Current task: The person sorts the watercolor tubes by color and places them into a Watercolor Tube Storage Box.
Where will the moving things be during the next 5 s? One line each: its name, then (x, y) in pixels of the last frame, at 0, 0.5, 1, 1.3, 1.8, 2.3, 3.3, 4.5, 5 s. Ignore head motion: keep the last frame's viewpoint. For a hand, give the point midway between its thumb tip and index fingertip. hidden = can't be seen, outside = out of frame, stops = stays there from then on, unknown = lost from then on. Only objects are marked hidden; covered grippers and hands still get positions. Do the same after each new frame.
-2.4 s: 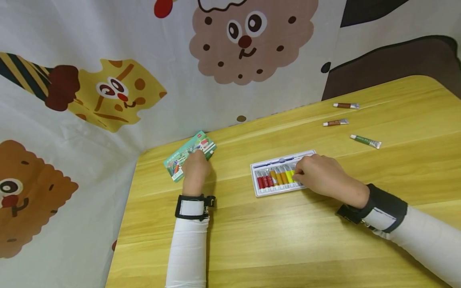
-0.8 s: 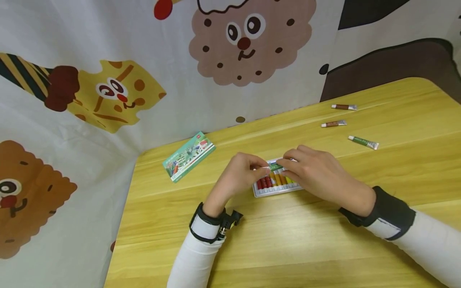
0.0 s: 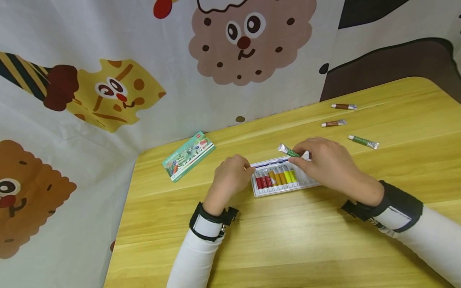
light green paint tube: (291, 152) (294, 162) (298, 170) (297, 171) stops
left hand: (256, 173) (251, 180) stops
right hand: (296, 158) (298, 169) (301, 175) (298, 175) (301, 177) (301, 179) (319, 152) (369, 133) (367, 143)

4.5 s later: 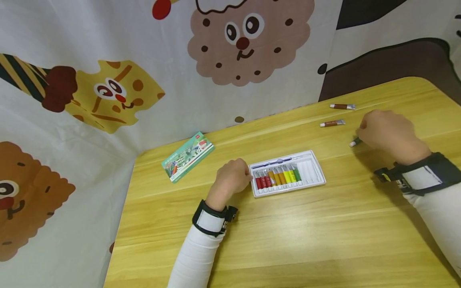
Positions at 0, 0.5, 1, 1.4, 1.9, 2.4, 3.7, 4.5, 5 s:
dark green paint tube: (358, 141) (361, 144) (360, 140) (348, 135) (324, 138) (304, 158) (302, 173) stops
right hand: (367, 133) (365, 142) (369, 145) (352, 136) (324, 136) (305, 161) (307, 177) stops

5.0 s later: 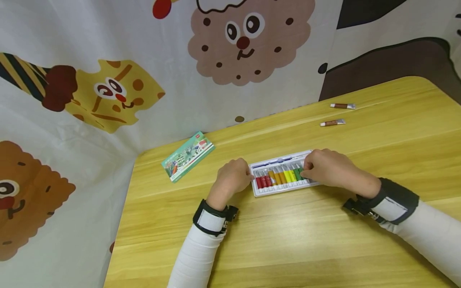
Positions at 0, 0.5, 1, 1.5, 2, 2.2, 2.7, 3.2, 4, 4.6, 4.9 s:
reddish brown paint tube: (333, 122) (333, 122) (327, 123) (331, 125) (329, 123) (329, 124) (325, 132) (314, 150) (307, 170) stops
right hand: (307, 176) (328, 131) (332, 126) (342, 121) (338, 129) (336, 130) (329, 137) (315, 156) (308, 172) (309, 174) (309, 176)

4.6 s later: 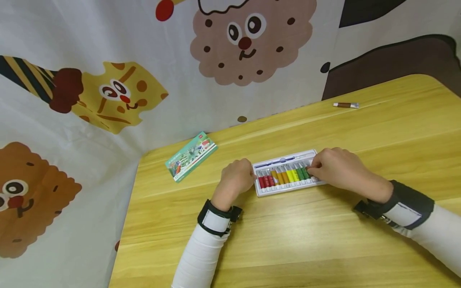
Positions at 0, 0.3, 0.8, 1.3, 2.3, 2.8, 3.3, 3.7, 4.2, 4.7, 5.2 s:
dark brown paint tube: (346, 105) (346, 105) (346, 105) (346, 105) (340, 104) (343, 110) (346, 116) (346, 117) (341, 111) (332, 122) (319, 149)
right hand: (311, 174) (312, 176) (312, 176) (314, 166) (345, 105) (351, 109) (353, 111) (353, 117) (351, 119) (338, 128) (325, 155)

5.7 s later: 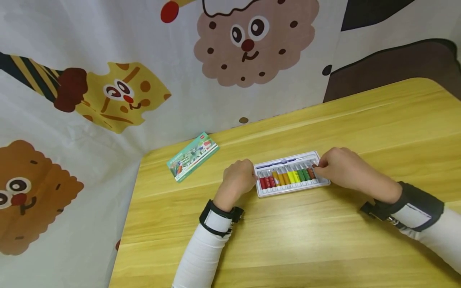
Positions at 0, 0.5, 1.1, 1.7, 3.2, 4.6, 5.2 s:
left hand: (257, 180) (256, 180) (257, 180) (257, 180) (203, 149) (190, 168) (184, 170)
right hand: (319, 174) (319, 175) (321, 175) (323, 171) (327, 169) stops

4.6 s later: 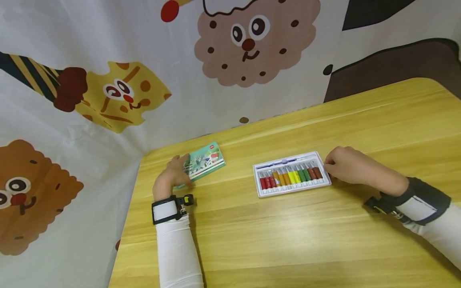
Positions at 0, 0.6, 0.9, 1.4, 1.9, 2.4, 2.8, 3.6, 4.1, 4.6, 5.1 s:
light green paint tube: (302, 175) (302, 175) (302, 175) (310, 167) (312, 166) (311, 165) (311, 164) (310, 164) (310, 164) (309, 164) (306, 164)
dark green paint tube: (307, 174) (307, 174) (307, 174) (315, 166) (317, 165) (316, 164) (316, 163) (315, 163) (315, 163) (314, 164) (311, 163)
reddish brown paint tube: (312, 174) (312, 174) (312, 174) (320, 166) (322, 164) (322, 163) (321, 162) (320, 163) (320, 163) (319, 163) (316, 162)
dark brown paint tube: (318, 173) (318, 173) (318, 173) (326, 165) (328, 163) (327, 162) (327, 161) (326, 162) (325, 162) (325, 162) (321, 162)
white paint tube tray: (292, 174) (292, 174) (293, 174) (301, 166) (302, 165) (302, 164) (302, 163) (301, 163) stops
teal paint box sleeve: (197, 165) (197, 165) (202, 167) (217, 169) (230, 171) (236, 172) (237, 172) (243, 172) (249, 171) (255, 171) (259, 170)
left hand: (190, 168) (184, 170) (188, 174) (195, 173) (208, 173) (212, 173) (212, 174) (218, 173) (223, 173) (228, 174) (232, 173)
right hand: (327, 170) (327, 171) (328, 171) (336, 164) (338, 162) (338, 161) (339, 161) (337, 161) (336, 161) (335, 159) (331, 159)

